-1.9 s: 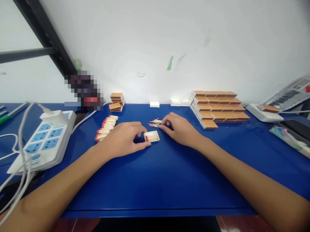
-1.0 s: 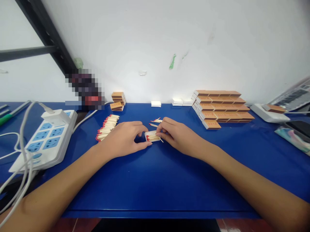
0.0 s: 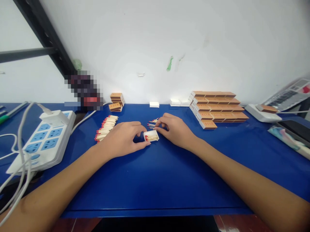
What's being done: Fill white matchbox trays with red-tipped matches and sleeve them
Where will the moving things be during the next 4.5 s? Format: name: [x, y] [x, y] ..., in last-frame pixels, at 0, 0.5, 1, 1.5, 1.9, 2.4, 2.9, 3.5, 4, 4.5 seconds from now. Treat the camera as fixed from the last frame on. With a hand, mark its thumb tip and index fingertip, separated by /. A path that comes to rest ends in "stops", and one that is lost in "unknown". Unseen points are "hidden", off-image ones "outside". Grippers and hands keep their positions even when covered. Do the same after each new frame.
red-tipped match: [153, 127] [154, 128] [150, 134] [151, 136] hidden hidden hidden hidden hidden hidden
red-tipped match: hidden [152, 125] [152, 125] [152, 125] [152, 125] [153, 124] [154, 125] [151, 132] hidden hidden
right hand: [157, 128]/[157, 129] [158, 127]/[159, 129] [154, 133]/[155, 135] [157, 134]/[157, 136] [155, 126]/[157, 126] [157, 124]/[158, 125] [158, 124]/[160, 126] [158, 128]/[158, 131] [161, 123]/[161, 124] [162, 122]/[162, 124]

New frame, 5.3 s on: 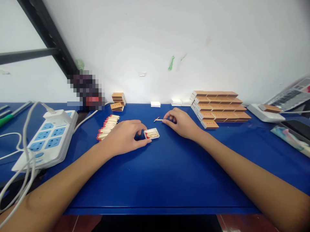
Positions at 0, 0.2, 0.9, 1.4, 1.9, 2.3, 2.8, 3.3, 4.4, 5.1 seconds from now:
white matchbox tray: [152, 134] [152, 134] [151, 133] [153, 136] [142, 118] [128, 107] [129, 110] [137, 120] [126, 105] [130, 111]
red-tipped match: [159, 120] [159, 122] [153, 132] hidden hidden hidden hidden hidden hidden hidden
red-tipped match: [156, 119] [156, 119] [156, 119] [156, 119] [161, 127] [154, 130] [134, 127] [143, 117] hidden hidden
red-tipped match: hidden hidden hidden hidden hidden [131, 124] [131, 124] hidden [129, 124] [141, 126]
left hand: [149, 140]/[146, 134] [149, 140]/[146, 134] [148, 140]/[146, 134] [150, 142]/[147, 136] [142, 124]/[136, 121] [130, 113]/[123, 111] [130, 115]/[124, 114] [137, 126]/[133, 120] [127, 111]/[121, 109] [131, 116]/[126, 114]
right hand: [164, 121]/[165, 121] [164, 121]/[166, 122] [160, 128]/[160, 131] [158, 125]/[156, 125] [166, 124]/[158, 125] [158, 126]/[158, 129] [140, 123]/[139, 123] [150, 115]/[149, 118] [132, 123]/[135, 125] [146, 122]/[145, 125]

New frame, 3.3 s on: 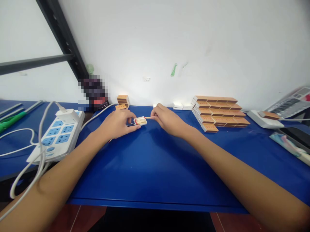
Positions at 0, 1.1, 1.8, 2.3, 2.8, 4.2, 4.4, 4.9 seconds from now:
white matchbox tray: [140, 121] [130, 107] [134, 112] [138, 118] [144, 127] [145, 130] stops
red-tipped match: hidden [132, 125] [143, 127] [148, 116] [145, 125] hidden hidden hidden
left hand: [140, 127]/[136, 121] [131, 113]/[125, 111] [135, 117]/[130, 115] [137, 122]/[132, 117] [144, 132]/[141, 128] [144, 134]/[140, 131] stops
right hand: [152, 117]/[152, 119] [135, 124]/[138, 126] [148, 124]/[147, 126] [153, 115]/[153, 118] [149, 123]/[149, 126] [147, 127]/[146, 129] [146, 128]/[148, 129] [148, 126]/[149, 127]

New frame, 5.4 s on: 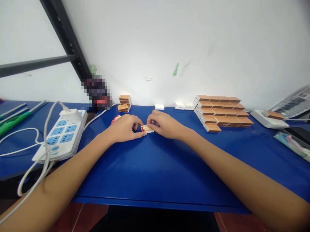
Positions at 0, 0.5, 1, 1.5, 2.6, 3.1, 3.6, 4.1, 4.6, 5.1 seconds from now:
white matchbox tray: [147, 129] [131, 109] [135, 114] [137, 118] [146, 127] [138, 114] [137, 115] [140, 119] [140, 120] [148, 126]
red-tipped matches, small pinch: hidden [127, 132] [139, 131] [143, 131] [146, 125] hidden hidden hidden hidden hidden
red-tipped match: hidden hidden hidden hidden hidden hidden [132, 137] [149, 130] [149, 131] [149, 122]
left hand: [145, 133]/[142, 130] [131, 114]/[126, 112] [134, 118]/[129, 117] [137, 122]/[131, 121] [144, 131]/[142, 126] [135, 119]/[134, 115] [135, 119]/[133, 115] [139, 124]/[136, 119] [139, 125]/[137, 120] [147, 131]/[145, 125]
right hand: [149, 125]/[149, 126] [133, 132]/[131, 132] [145, 129]/[145, 132] [149, 129]/[150, 130] [149, 124]/[149, 125] [134, 133]/[133, 132] [136, 135]/[137, 137] [153, 128]/[154, 130] [153, 129]/[155, 131] [152, 121]/[154, 123]

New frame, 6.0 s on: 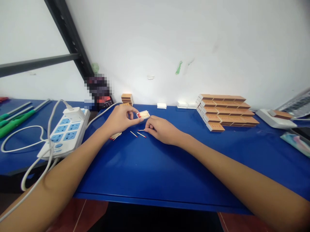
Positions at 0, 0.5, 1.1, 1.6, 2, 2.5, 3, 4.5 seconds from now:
white matchbox tray: [143, 115] [142, 116] [142, 116] [145, 120] [149, 124] [138, 110] [136, 109] [152, 124]
red-tipped match: [141, 130] [141, 133] [141, 135] [150, 118] [150, 122] hidden hidden hidden
red-tipped match: [134, 134] [134, 134] [134, 134] [134, 134] [134, 134] [134, 134] [124, 142] [160, 123]
left hand: [143, 120]/[140, 116] [141, 121]/[139, 118] [142, 120]/[139, 117] [144, 125]/[141, 120] [148, 129]/[145, 123] [138, 115]/[134, 112] [136, 114]/[132, 110] [150, 129]/[148, 124]
right hand: [146, 129]/[148, 131] [146, 131]/[140, 132] [146, 132]/[148, 135] [155, 117]/[155, 118] [153, 120]/[153, 121] [140, 129]/[132, 130] [129, 136]/[126, 139] [164, 121]/[165, 123]

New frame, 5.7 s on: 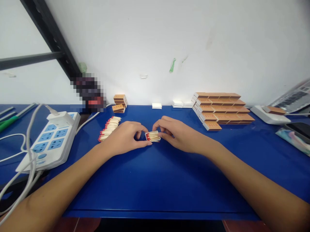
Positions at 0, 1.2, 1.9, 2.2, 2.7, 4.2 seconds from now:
left hand: [151, 143]/[148, 137] [151, 143]/[146, 136] [150, 141]/[147, 134] [151, 142]/[148, 133] [147, 135]/[146, 137] [149, 143]/[147, 138]
right hand: [161, 133]/[156, 133] [157, 128]/[153, 125] [157, 132]/[155, 133] [157, 129]/[156, 130] [156, 131]/[157, 133] [119, 113]/[117, 106]

